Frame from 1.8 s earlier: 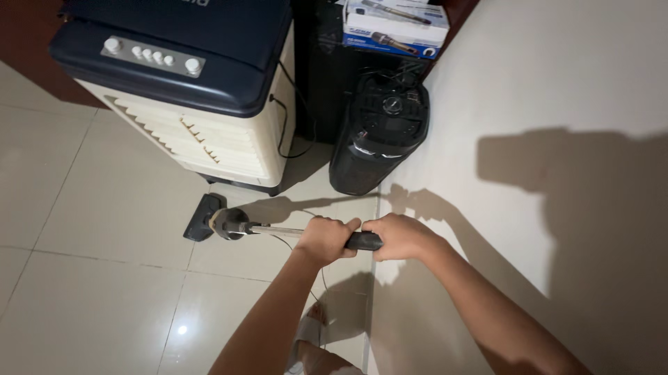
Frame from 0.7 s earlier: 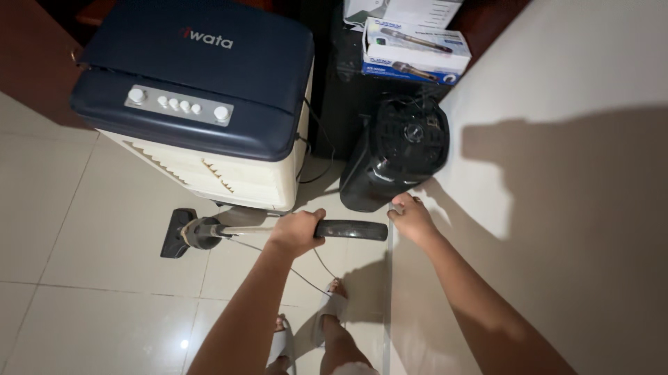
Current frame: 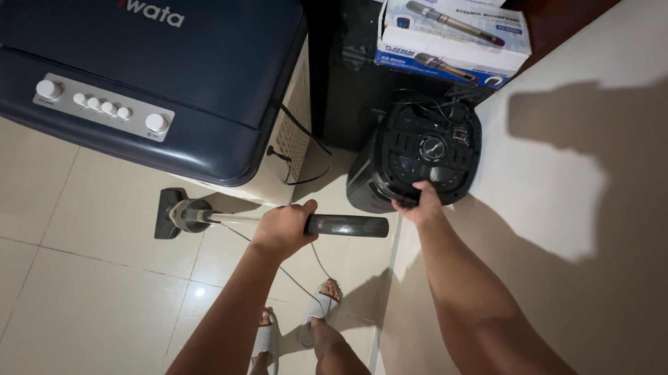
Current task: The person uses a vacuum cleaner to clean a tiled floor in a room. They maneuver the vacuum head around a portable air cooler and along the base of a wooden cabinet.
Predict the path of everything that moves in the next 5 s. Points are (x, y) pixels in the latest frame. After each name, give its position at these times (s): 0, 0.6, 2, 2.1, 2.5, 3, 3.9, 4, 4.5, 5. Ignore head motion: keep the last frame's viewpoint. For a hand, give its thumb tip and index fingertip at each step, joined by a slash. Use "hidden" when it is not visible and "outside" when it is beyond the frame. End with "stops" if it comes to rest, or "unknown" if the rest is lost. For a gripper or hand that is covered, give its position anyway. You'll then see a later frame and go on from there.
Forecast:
corded stick vacuum cleaner: (235, 219) (233, 222) (211, 259) (204, 262) (199, 271) (213, 278) outside outside outside outside
black portable speaker: (420, 158) (418, 168) (390, 271) (388, 279) (365, 312) (358, 301) (365, 286) stops
left hand: (314, 235)/(308, 215) (312, 238)/(307, 222) (285, 290)/(292, 270) (281, 293)/(289, 274) (273, 303)/(279, 289) (277, 305)/(289, 292) outside outside outside outside
right hand: (416, 182)/(410, 184) (417, 202)/(410, 203) (381, 318)/(378, 313) (377, 329)/(376, 321) (377, 362)/(378, 355) (400, 335)/(410, 331) outside outside outside outside

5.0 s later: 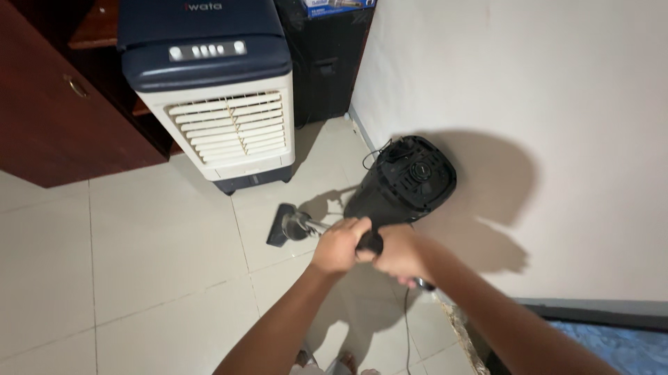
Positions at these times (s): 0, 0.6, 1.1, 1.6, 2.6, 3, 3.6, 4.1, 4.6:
corded stick vacuum cleaner: (316, 227) (367, 244) (335, 205) (280, 170) (309, 135) (331, 104) (340, 133) (336, 116) (337, 115)
left hand: (370, 256)/(364, 232) (403, 299)/(431, 279) (337, 251)/(359, 235) (269, 217)/(286, 197) (297, 174)/(318, 158) (294, 142)/(303, 115) (321, 155)/(333, 133) (305, 141)/(317, 124) (285, 149)/(296, 135)
right hand: (376, 262)/(381, 262) (418, 305)/(421, 313) (341, 256)/(342, 270) (264, 231)/(272, 225) (291, 171)/(294, 178) (324, 128)/(323, 133) (338, 176)/(343, 179) (335, 143)/(337, 152) (344, 158)/(349, 160)

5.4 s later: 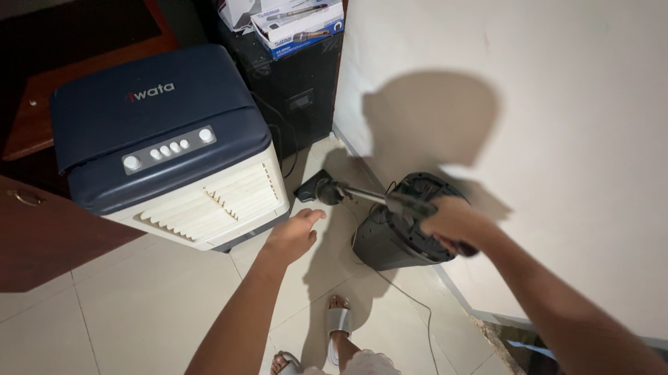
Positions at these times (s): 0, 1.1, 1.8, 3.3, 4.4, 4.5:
corded stick vacuum cleaner: (363, 195) (365, 218) (366, 172) (369, 165) (366, 213) (368, 218)
left hand: (311, 234)/(322, 216) (327, 209)/(335, 191) (330, 205)/(337, 187) (315, 216)/(323, 199) (328, 234)/(336, 215) (334, 238)/(343, 217)
right hand: (427, 230)/(430, 230) (386, 262)/(398, 273) (388, 208)/(395, 219) (402, 209)/(407, 208) (398, 264)/(403, 263) (404, 271)/(410, 270)

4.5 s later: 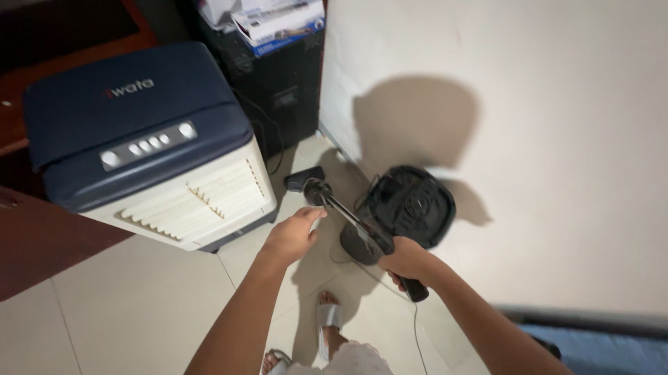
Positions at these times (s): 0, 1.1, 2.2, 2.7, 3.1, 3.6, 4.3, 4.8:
corded stick vacuum cleaner: (347, 214) (390, 290) (301, 314) (270, 318) (299, 334) (407, 340) (482, 357) (415, 358)
left hand: (313, 234)/(322, 213) (437, 290)/(438, 271) (333, 321)/(331, 302) (329, 347)/(313, 312) (364, 358)/(354, 334) (470, 349)/(466, 327) (542, 338)/(533, 307) (465, 359)/(471, 345)
right hand: (383, 265)/(390, 264) (530, 294)/(506, 282) (398, 328)/(394, 322) (350, 343)/(350, 332) (390, 368)/(392, 355) (525, 358)/(519, 349) (609, 347)/(594, 331) outside/(510, 365)

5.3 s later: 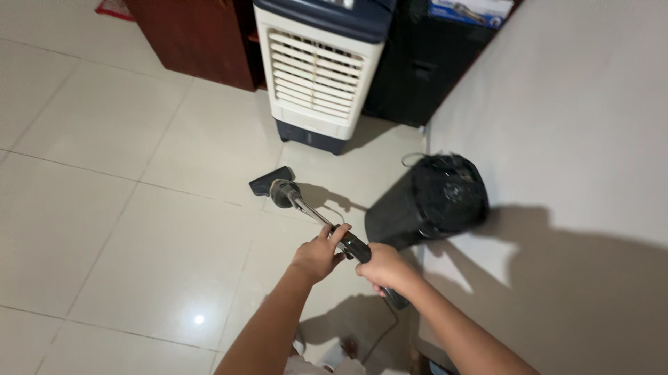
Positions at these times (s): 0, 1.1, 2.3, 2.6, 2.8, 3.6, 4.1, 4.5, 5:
corded stick vacuum cleaner: (311, 213) (216, 94) (193, 65) (204, 90) (210, 106) (317, 164) (362, 149) (372, 104) (391, 63)
left hand: (342, 259)/(346, 228) (217, 135)/(221, 104) (189, 103)/(199, 71) (217, 140)/(237, 116) (238, 160)/(248, 142) (339, 224)/(357, 210) (353, 207)/(380, 208) (348, 151)/(368, 151) (357, 91)/(385, 88)
right hand: (359, 270)/(365, 266) (209, 124)/(216, 132) (204, 107)/(210, 112) (215, 145)/(220, 146) (229, 155)/(228, 152) (344, 224)/(352, 237) (355, 194)/(354, 216) (347, 127)/(337, 145) (359, 77)/(352, 88)

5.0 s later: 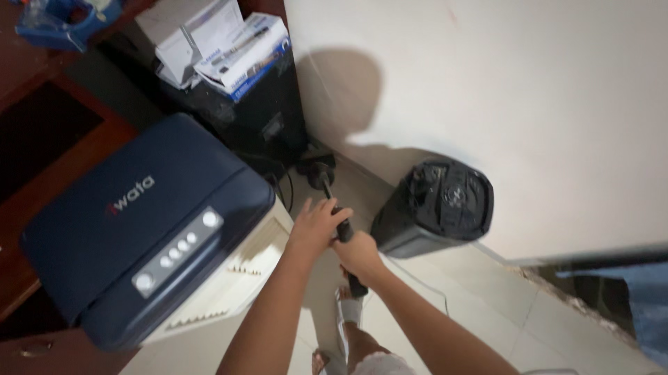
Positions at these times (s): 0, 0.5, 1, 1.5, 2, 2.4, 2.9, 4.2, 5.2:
corded stick vacuum cleaner: (329, 194) (330, 192) (337, 195) (357, 200) (363, 204) (345, 166) (331, 165) (310, 163) (315, 160)
left hand: (332, 241)/(348, 213) (334, 230)/(348, 204) (324, 240)/(334, 207) (347, 217)/(351, 182) (354, 220)/(358, 188) (341, 212)/(345, 180) (343, 207)/(341, 171) (328, 205)/(335, 189) (332, 196)/(344, 188)
right hand: (331, 241)/(339, 255) (350, 238)/(357, 246) (377, 233)/(382, 232) (383, 234)/(392, 239) (401, 246)/(406, 234) (401, 194)/(398, 176) (397, 190)/(381, 174) (363, 220)/(360, 197) (341, 231)/(353, 231)

